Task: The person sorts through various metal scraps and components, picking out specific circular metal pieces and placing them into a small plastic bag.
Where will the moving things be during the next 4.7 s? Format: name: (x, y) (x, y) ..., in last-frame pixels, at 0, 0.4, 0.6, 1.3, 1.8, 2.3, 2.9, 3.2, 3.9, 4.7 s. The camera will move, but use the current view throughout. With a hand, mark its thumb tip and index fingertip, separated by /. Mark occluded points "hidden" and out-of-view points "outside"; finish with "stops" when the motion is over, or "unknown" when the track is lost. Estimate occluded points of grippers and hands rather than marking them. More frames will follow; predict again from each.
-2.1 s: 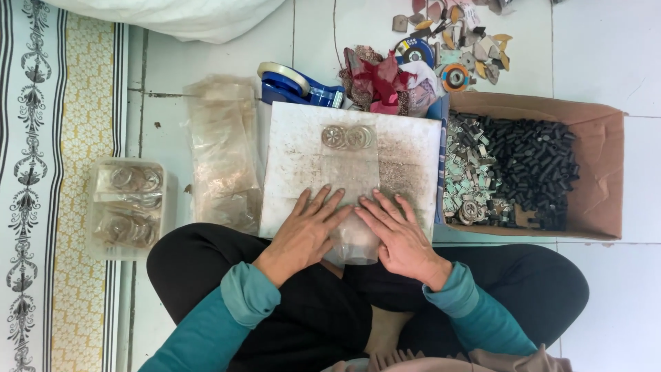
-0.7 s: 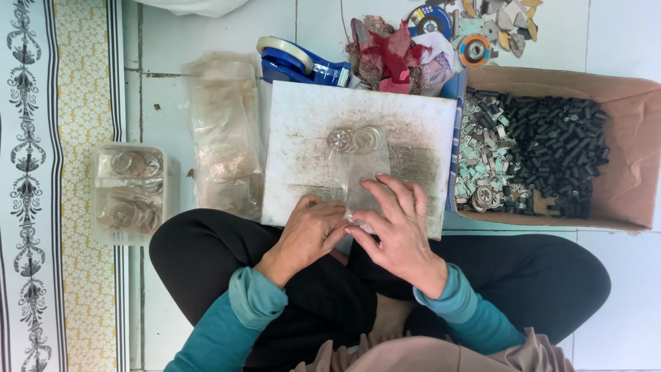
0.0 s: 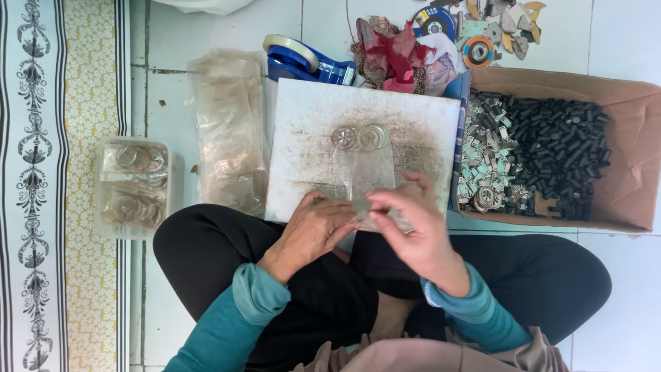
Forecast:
clear plastic bag with round metal pieces: (365, 167) (363, 166) (359, 163) (357, 157) stops
left hand: (358, 224)/(351, 224) (358, 214)/(344, 225) (350, 199)/(347, 215) (373, 215)/(364, 171) (371, 214)/(362, 171) (365, 209)/(360, 174) (361, 204)/(357, 186) (352, 191)/(354, 181) (341, 183)/(357, 163) (350, 185)/(347, 168)
right hand: (372, 210)/(366, 193) (389, 223)/(386, 193) (379, 190)/(376, 187) (375, 175)/(383, 156) (380, 174)/(380, 153) (373, 185)/(367, 163) (372, 199)/(376, 185) (373, 205)/(377, 181) (368, 176)/(377, 171) (373, 188)/(372, 162)

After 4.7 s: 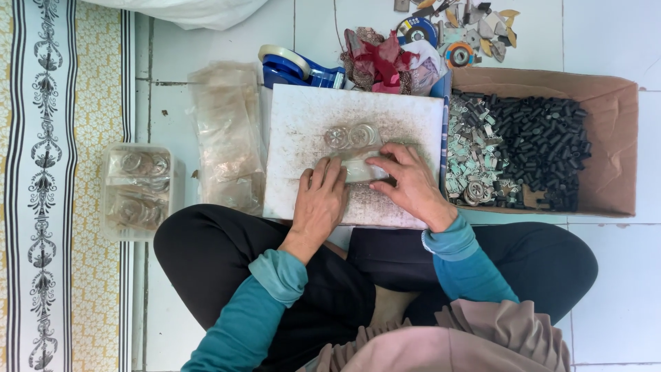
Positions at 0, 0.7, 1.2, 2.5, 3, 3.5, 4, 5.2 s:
clear plastic bag with round metal pieces: (353, 154) (354, 151) (352, 142) (351, 134) (347, 131) stops
left hand: (346, 183)/(344, 167) (346, 172)/(347, 167) (337, 148)/(331, 147) (354, 150)/(354, 129) (353, 146)/(355, 129) stops
right hand: (369, 186)/(368, 162) (373, 174)/(370, 166) (375, 144)/(375, 142) (366, 124)/(375, 127) (343, 72)/(341, 67) (331, 70)/(331, 71) (331, 70)/(336, 73) (349, 76)/(355, 75)

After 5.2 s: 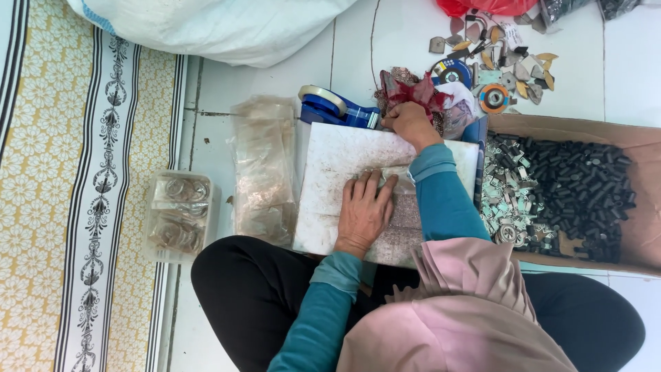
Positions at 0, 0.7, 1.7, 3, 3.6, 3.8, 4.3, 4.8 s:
clear plastic bag with round metal pieces: (384, 176) (384, 176) (392, 181) (394, 176) (402, 173) (405, 174) (365, 179) (260, 194)
left hand: (390, 191)/(395, 175) (391, 191)/(396, 175) (388, 192)/(390, 173) (391, 189)/(394, 171) (394, 189)/(395, 171) (402, 192)/(395, 169) (363, 179)/(364, 200) (252, 182)/(245, 177)
right hand: (384, 121)/(390, 119) (390, 113)/(392, 111) (396, 180)/(393, 171) (400, 177)/(401, 161) (404, 180)/(426, 149) (414, 182)/(425, 149) (379, 176)/(383, 145) (280, 201)/(275, 175)

